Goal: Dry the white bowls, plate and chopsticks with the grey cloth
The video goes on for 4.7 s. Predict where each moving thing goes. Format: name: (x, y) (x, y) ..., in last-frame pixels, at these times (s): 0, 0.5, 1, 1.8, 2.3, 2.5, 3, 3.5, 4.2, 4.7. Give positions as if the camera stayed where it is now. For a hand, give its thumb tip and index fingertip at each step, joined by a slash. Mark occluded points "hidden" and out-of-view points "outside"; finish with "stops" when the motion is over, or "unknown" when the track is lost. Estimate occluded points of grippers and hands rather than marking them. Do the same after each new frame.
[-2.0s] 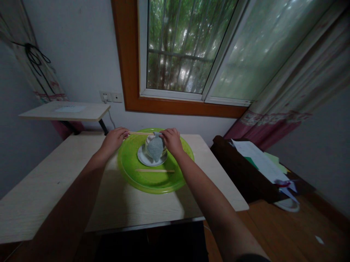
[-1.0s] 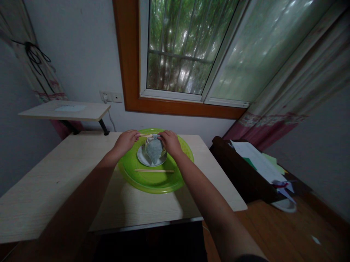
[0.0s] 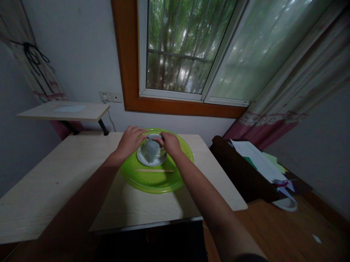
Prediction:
grey cloth: (151, 148) (146, 147) (147, 151) (140, 149) (143, 149) (137, 149) (147, 151) (142, 148) (150, 149) (151, 147)
pair of wooden chopsticks: (149, 135) (149, 133) (142, 138) (149, 136) (150, 135) (153, 133) (145, 138) (159, 133) (144, 139) (146, 137)
left hand: (147, 136)/(148, 132) (145, 135)/(148, 135) (155, 138)/(157, 135) (146, 138)/(147, 136) (148, 137)/(149, 135) (141, 137)/(143, 135) (155, 137)/(156, 135) (147, 136)/(147, 133) (159, 137)/(158, 131) (146, 137)/(147, 133)
right hand: (153, 140)/(160, 138) (159, 135)/(159, 135) (159, 135)/(158, 137) (164, 132)/(162, 134) (167, 130)/(165, 133) (173, 127)/(171, 131) (161, 133)/(159, 136) (178, 126)/(175, 129) (163, 132)/(161, 133) (166, 129)/(165, 132)

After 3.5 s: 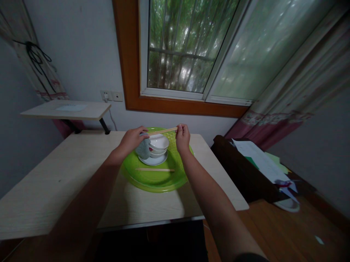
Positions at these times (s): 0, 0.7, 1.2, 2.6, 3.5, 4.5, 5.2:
grey cloth: (143, 147) (151, 148) (152, 146) (159, 143) (158, 137) (165, 150) (166, 152)
pair of wooden chopsticks: (160, 132) (145, 138) (147, 136) (146, 131) (163, 132) (160, 135) (155, 148)
left hand: (148, 135)/(149, 132) (160, 136)/(159, 130) (147, 136)/(148, 132) (130, 132)/(133, 132) (149, 144)/(149, 145) (146, 135)/(146, 135) (147, 138)/(146, 140)
right hand: (180, 125)/(176, 128) (164, 131)/(163, 133) (168, 128)/(166, 131) (167, 130)/(165, 129) (166, 130)/(165, 132) (159, 136)/(165, 134) (156, 138)/(157, 138)

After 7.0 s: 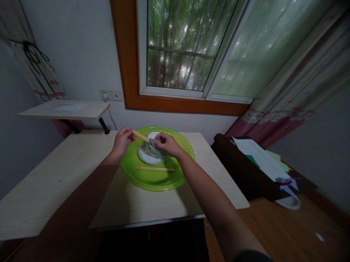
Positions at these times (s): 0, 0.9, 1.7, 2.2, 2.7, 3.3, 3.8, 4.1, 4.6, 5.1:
grey cloth: (157, 147) (159, 148) (158, 147) (158, 148) (158, 148) (159, 149) (158, 148) (160, 149) (161, 146) (165, 140)
pair of wooden chopsticks: (147, 139) (146, 139) (142, 138) (155, 148) (156, 149) (143, 139) (156, 147) (145, 139) (124, 130) (142, 144)
left hand: (134, 130)/(133, 132) (131, 129)/(130, 132) (126, 128)/(125, 130) (148, 139)/(147, 140) (150, 143)/(148, 145) (127, 127)/(125, 131) (146, 136)/(144, 139) (132, 128)/(131, 133) (104, 122)/(105, 128) (148, 131)/(147, 131)
right hand: (154, 144)/(155, 141) (154, 144)/(155, 141) (153, 144)/(155, 141) (153, 143)/(155, 141) (152, 143)/(154, 140) (152, 145)/(154, 141) (152, 144)/(154, 140) (153, 144)/(154, 141) (157, 138)/(159, 136) (168, 128)/(170, 127)

